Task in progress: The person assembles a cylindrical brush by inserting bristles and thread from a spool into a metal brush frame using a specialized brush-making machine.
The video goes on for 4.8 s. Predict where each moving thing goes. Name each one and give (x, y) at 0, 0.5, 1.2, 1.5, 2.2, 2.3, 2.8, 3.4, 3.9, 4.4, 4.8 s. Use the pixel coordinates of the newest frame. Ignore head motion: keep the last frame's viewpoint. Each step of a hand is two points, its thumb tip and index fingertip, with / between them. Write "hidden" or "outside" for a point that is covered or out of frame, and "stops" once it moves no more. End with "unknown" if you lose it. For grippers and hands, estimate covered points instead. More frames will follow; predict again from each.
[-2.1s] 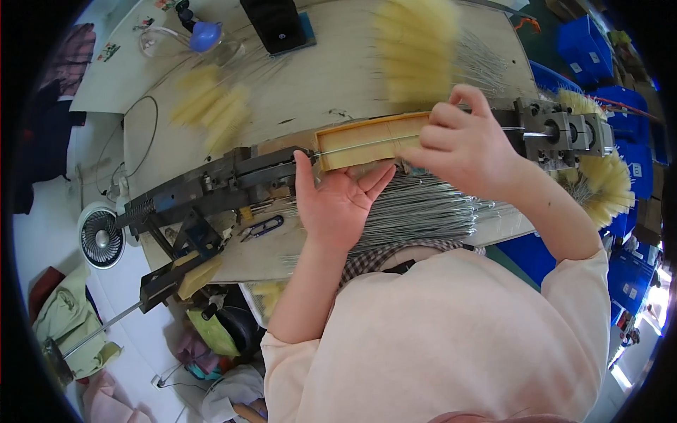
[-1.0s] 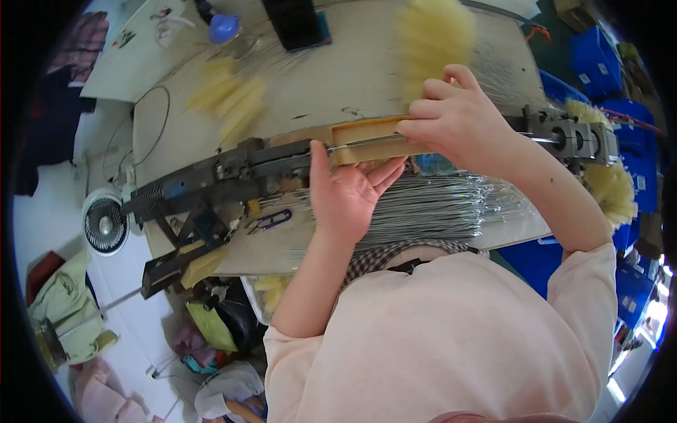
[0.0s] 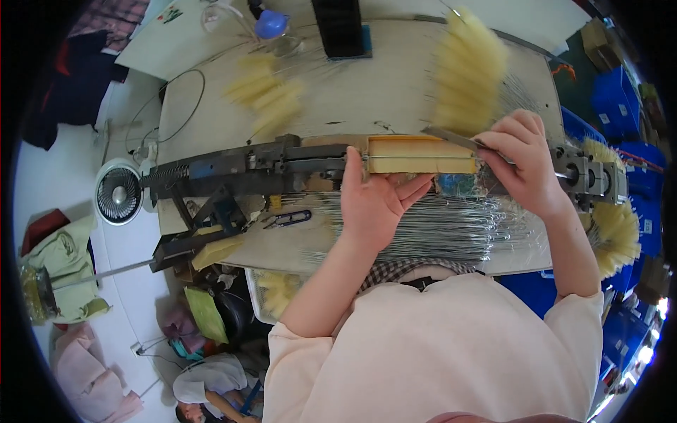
flat metal scraper: (453, 139) (469, 152) (461, 154) (474, 149) (474, 229) (468, 224) (434, 188) (513, 186) (478, 175) (442, 164) hidden
red tray with yellow rim: (421, 154) (419, 155) (418, 154) (420, 167) (414, 176) stops
yellow bristle brush on wire stem: (421, 159) (415, 159) (414, 158) (419, 157) (434, 158) (434, 158) (434, 158) (427, 165) (442, 88) hidden hidden
white wrapped clamp handle: hidden hidden hidden hidden (382, 195) (382, 195) (382, 195) (329, 198) (364, 194) stops
left hand: (348, 149)/(401, 140) (342, 154)/(396, 144) (355, 146)/(399, 144) (372, 150)/(400, 152) (284, 223)/(297, 220) (288, 221)/(302, 221) (353, 212)/(376, 213) (298, 206)/(340, 216) (364, 228)/(369, 228) (409, 216)/(417, 206) (567, 218)/(578, 212)
right hand: (488, 154)/(483, 142) (489, 207)/(485, 164) (476, 218)/(472, 168) (483, 210)/(487, 162) (468, 236)/(463, 220) (458, 227)/(455, 207) (426, 195)/(420, 200) (530, 180)/(525, 174) (490, 151)/(491, 146) (456, 168)/(451, 148) (487, 221)/(486, 200)

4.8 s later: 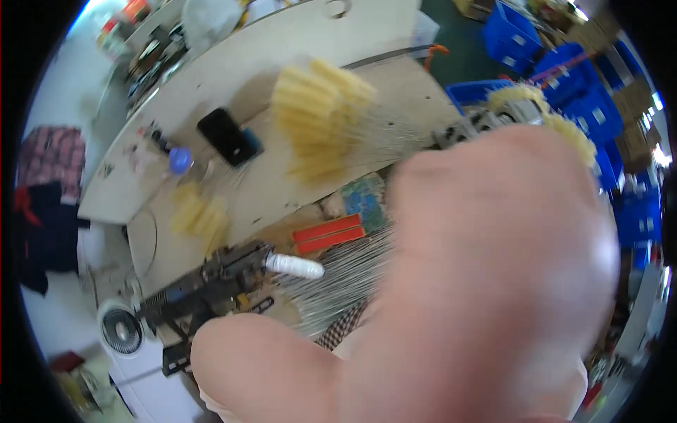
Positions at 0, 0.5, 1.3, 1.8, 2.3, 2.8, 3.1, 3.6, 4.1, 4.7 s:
flat metal scraper: hidden hidden hidden (553, 169) (492, 147) (412, 128) (431, 159) (299, 255) (297, 248) (324, 283)
folded metal wire stem: hidden hidden hidden (483, 188) (389, 187) (381, 188) (372, 213) (368, 194) (380, 188) (334, 211)
white wrapped clamp handle: (295, 266) (295, 266) (295, 266) (295, 266) (295, 266) (295, 266) (295, 266) (295, 266) (314, 269) (292, 267)
left hand: (415, 214)/(418, 203) (481, 221)/(484, 214) (355, 288)/(353, 280) (382, 258)/(380, 236) (340, 218)/(334, 219) (354, 218)/(344, 223) (323, 255)/(312, 258) (275, 288)/(261, 281) (310, 257)/(310, 243) (307, 262)/(289, 251)
right hand: (410, 239)/(397, 222) (415, 238)/(395, 216) (428, 244)/(431, 237) (527, 161)/(521, 161) (467, 129)/(455, 111) (407, 119)/(383, 100) (444, 170)/(433, 168) (310, 240)/(303, 232) (305, 238)/(290, 234) (331, 269)/(301, 258)

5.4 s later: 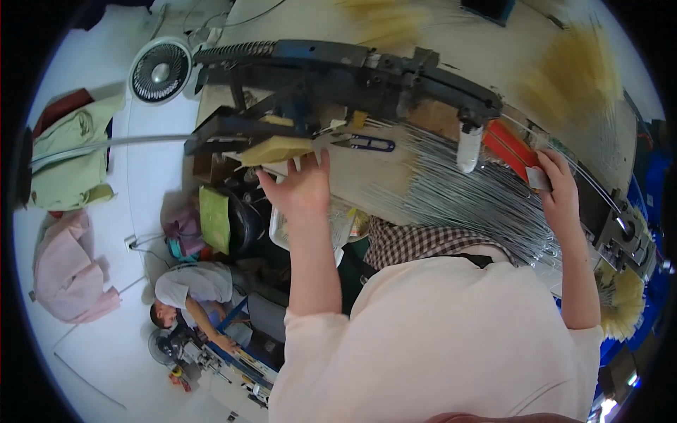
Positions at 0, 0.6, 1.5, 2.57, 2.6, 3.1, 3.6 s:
flat metal scraper: (537, 178) (541, 183) (525, 171) (565, 133) (563, 131) (554, 139) (543, 149)
red tray with yellow rim: (513, 151) (512, 153) (509, 159) (532, 146) (531, 146) (546, 143) (540, 142)
bunch of loose yellow bristles: hidden hidden (328, 138) (509, 138) (507, 138) (513, 138) (524, 140)
left hand: (261, 164)/(291, 150) (227, 187)/(234, 190) (316, 145)/(330, 146) (503, 133)/(512, 152) (502, 128)/(513, 147) (468, 101)/(520, 128) (471, 97)/(521, 126)
right hand: (544, 184)/(539, 153) (549, 184)/(542, 155) (538, 180)/(536, 158) (562, 153)/(552, 140) (559, 150)/(550, 140) (556, 189)/(551, 175) (572, 173)/(568, 163)

